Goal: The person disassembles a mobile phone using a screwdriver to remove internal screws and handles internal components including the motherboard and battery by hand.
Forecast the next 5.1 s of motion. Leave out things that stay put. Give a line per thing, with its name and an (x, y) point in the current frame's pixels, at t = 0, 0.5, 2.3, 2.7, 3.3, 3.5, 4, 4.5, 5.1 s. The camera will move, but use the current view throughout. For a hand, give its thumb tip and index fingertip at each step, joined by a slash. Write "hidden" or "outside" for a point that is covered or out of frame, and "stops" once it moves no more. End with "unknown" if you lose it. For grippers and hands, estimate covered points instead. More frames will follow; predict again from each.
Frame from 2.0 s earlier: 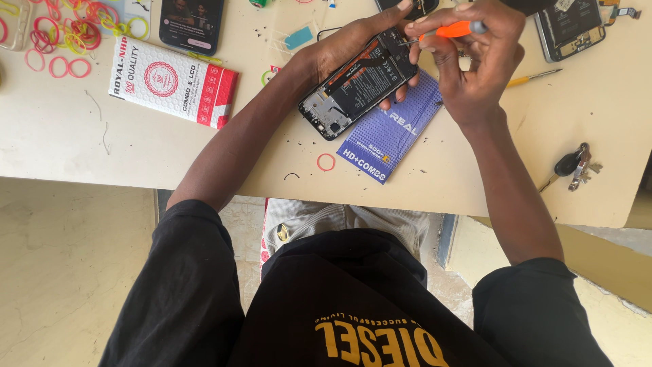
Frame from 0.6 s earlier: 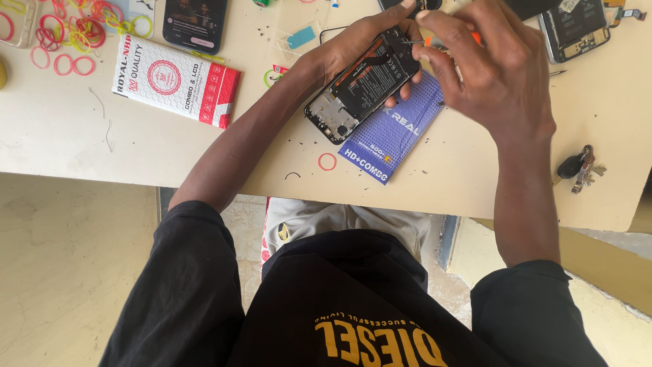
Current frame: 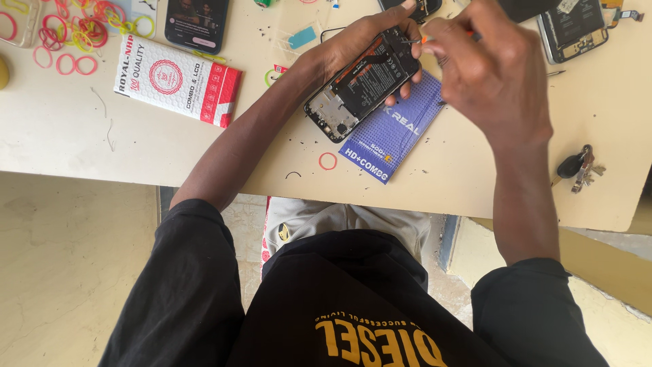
orange and grey screwdriver: (446, 39) (486, 4) hidden hidden hidden (420, 2) (452, 52) (445, 65) (441, 73)
left hand: outside/(416, 52) (389, 86)/(420, 69) (395, 80)/(418, 63) (395, 79)/(419, 63) (403, 8)/(417, 61) (407, 17)/(418, 56) (413, 33)/(417, 55) (412, 41)/(413, 56) (411, 44)/(416, 57)
right hand: (441, 35)/(433, 30) (479, 10)/(483, 7) unknown

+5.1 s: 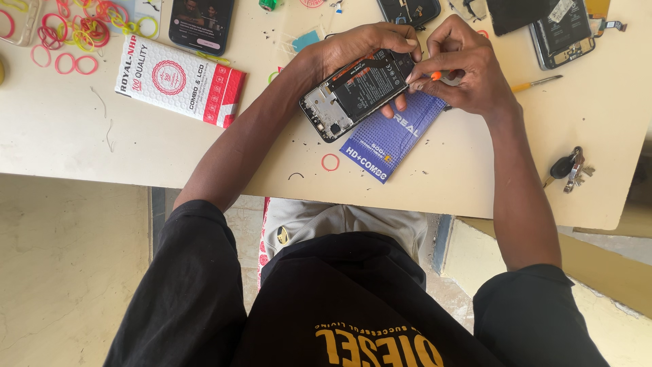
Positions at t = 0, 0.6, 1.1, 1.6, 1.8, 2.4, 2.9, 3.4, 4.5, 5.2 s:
orange and grey screwdriver: (441, 75) (447, 77) (445, 52) (457, 62) (458, 61) (458, 62) (458, 65) (457, 68) (453, 63) (447, 69)
left hand: (412, 47)/(417, 59) (412, 47)/(416, 60) (412, 34)/(417, 53) (406, 36)/(418, 48) (406, 38)/(419, 47) (406, 40)/(418, 49) (405, 40)/(418, 48) (406, 38)/(418, 48) (405, 4)/(415, 44) (406, 9)/(414, 45)
right hand: (414, 90)/(416, 77) (413, 88)/(415, 75) (445, 53)/(439, 40) (451, 59)/(453, 57) (455, 59)/(454, 58) (448, 64)/(450, 63) (451, 65)/(451, 65) (447, 74)/(443, 73) (450, 70)/(436, 45) (444, 58)/(442, 35)

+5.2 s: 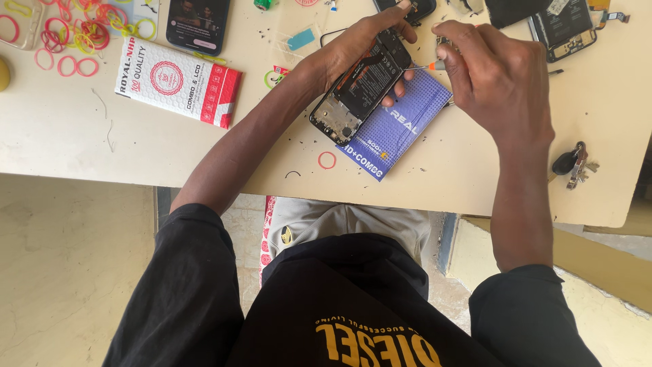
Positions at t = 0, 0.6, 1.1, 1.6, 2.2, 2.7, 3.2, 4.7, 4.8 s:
opened phone chassis with battery: (361, 86) (362, 91) (366, 90) (366, 87) (368, 88) (367, 89) (361, 83) (411, 97) (424, 94)
orange and grey screwdriver: (444, 65) (443, 60) (437, 65) (444, 64) (451, 58) (458, 61) (467, 72) hidden hidden
left hand: (402, 7)/(412, 42) (400, 7)/(409, 46) (403, 5)/(411, 44) (408, 5)/(414, 43) (410, 6)/(416, 43) (411, 3)/(415, 45) outside/(409, 50) (410, 47)/(412, 51) (408, 34)/(411, 48)
right hand: (441, 54)/(438, 31) (441, 62)/(436, 28) (430, 65)/(423, 35) (439, 62)/(427, 38) (441, 52)/(435, 25) (444, 54)/(449, 25) (453, 80)/(461, 62) (430, 107)/(419, 80) (438, 103)/(428, 72)

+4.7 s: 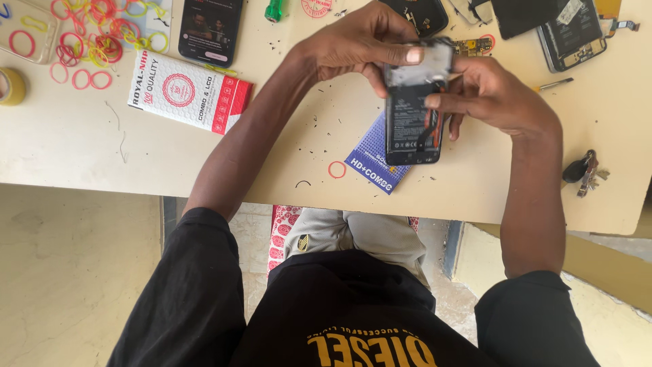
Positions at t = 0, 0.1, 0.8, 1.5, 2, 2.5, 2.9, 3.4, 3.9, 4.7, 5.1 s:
opened phone chassis with battery: (416, 104) (429, 101) (410, 116) (381, 122) stops
blue HD+Combo packet: (379, 155) (379, 155) (366, 130) (350, 123) stops
small gold flex cable: hidden hidden hidden hidden hidden hidden (407, 16) (407, 33) (408, 54) (400, 43) (374, 77)
left hand: (413, 56)/(416, 59) (412, 44)/(415, 57) (363, 103)/(385, 55) (360, 44)/(372, 31) (384, 26)/(376, 6) (373, 25)/(375, 14) (375, 19)/(373, 12) (381, 11)/outside (388, 57)/(400, 45) (388, 53)/(379, 54) (357, 10)/(358, 30)
right hand: (434, 115)/(424, 88) (442, 110)/(433, 80) (419, 115)/(411, 56) (391, 129)/(399, 48) (461, 38)/(456, 27) (425, 11)/(424, 3) (414, 16)/(414, 11) (414, 13)/(418, 13) (410, 57)/(422, 53) (425, 42)/(413, 45) (393, 66)/(385, 72)

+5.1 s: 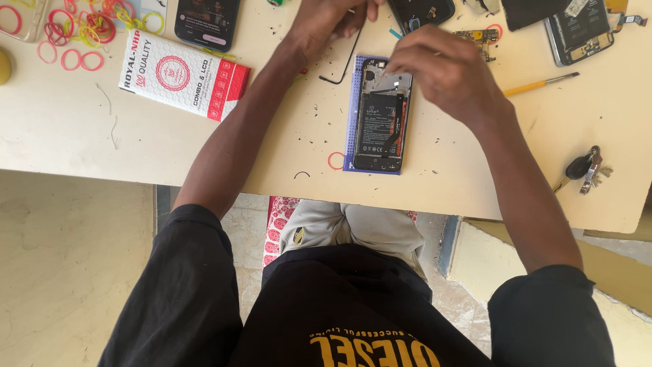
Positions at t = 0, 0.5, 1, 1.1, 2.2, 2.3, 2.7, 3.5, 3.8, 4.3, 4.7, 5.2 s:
orange and grey screwdriver: (450, 63) (450, 63) (450, 63) (450, 63) (450, 63) (450, 63) (450, 63) (450, 63) (450, 63) (450, 63) (442, 51) (432, 26)
small gold flex cable: (386, 69) hidden hidden hidden (369, 84) stops
left hand: outside/(370, 19) (349, 83)/(353, 48) (350, 100)/(354, 58) (352, 102)/(352, 57) (359, 94)/(352, 60) (359, 94)/(350, 59) (361, 92)/(352, 58) (360, 94)/(352, 60) (360, 95)/(352, 61) (362, 92)/(351, 55) (359, 87)/(354, 57) (358, 93)/(353, 57)
right hand: (407, 58)/(398, 65) (387, 82)/(369, 84) (385, 84)/(365, 86) (387, 84)/(364, 86) (395, 87)/(378, 87) (396, 86)/(377, 85) (397, 87)/(377, 86) (395, 86)/(376, 88) (390, 87)/(381, 88) (528, 30)/(550, 30) (454, 65)/(461, 50) (455, 40)/(461, 40)

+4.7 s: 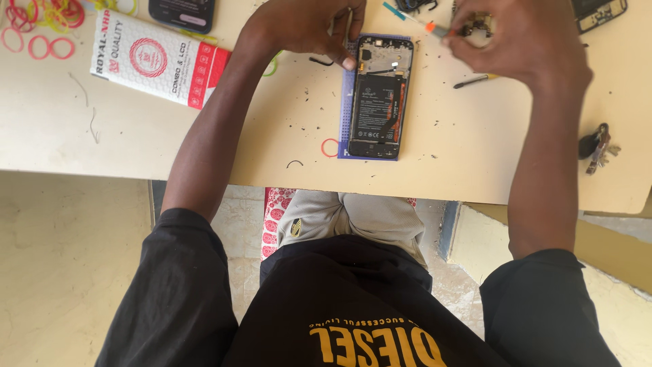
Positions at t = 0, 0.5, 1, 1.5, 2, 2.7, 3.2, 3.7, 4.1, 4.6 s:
orange and grey screwdriver: (444, 34) (433, 7) (404, 27) (400, 33) (399, 40) stops
left hand: (352, 70)/(347, 37) (351, 77)/(346, 37) (351, 78)/(346, 37) (353, 78)/(345, 40) (352, 80)/(344, 40) (353, 81)/(345, 40) (356, 75)/(346, 41) (350, 74)/(347, 49) stops
right hand: (454, 44)/(462, 28) (457, 16)/(463, 17) (392, 44)/(400, 34) (389, 49)/(397, 42) (391, 48)/(392, 43) (397, 48)/(396, 44) (397, 48)/(393, 46) (397, 44)/(398, 44) (394, 45)/(396, 46) (388, 45)/(395, 45)

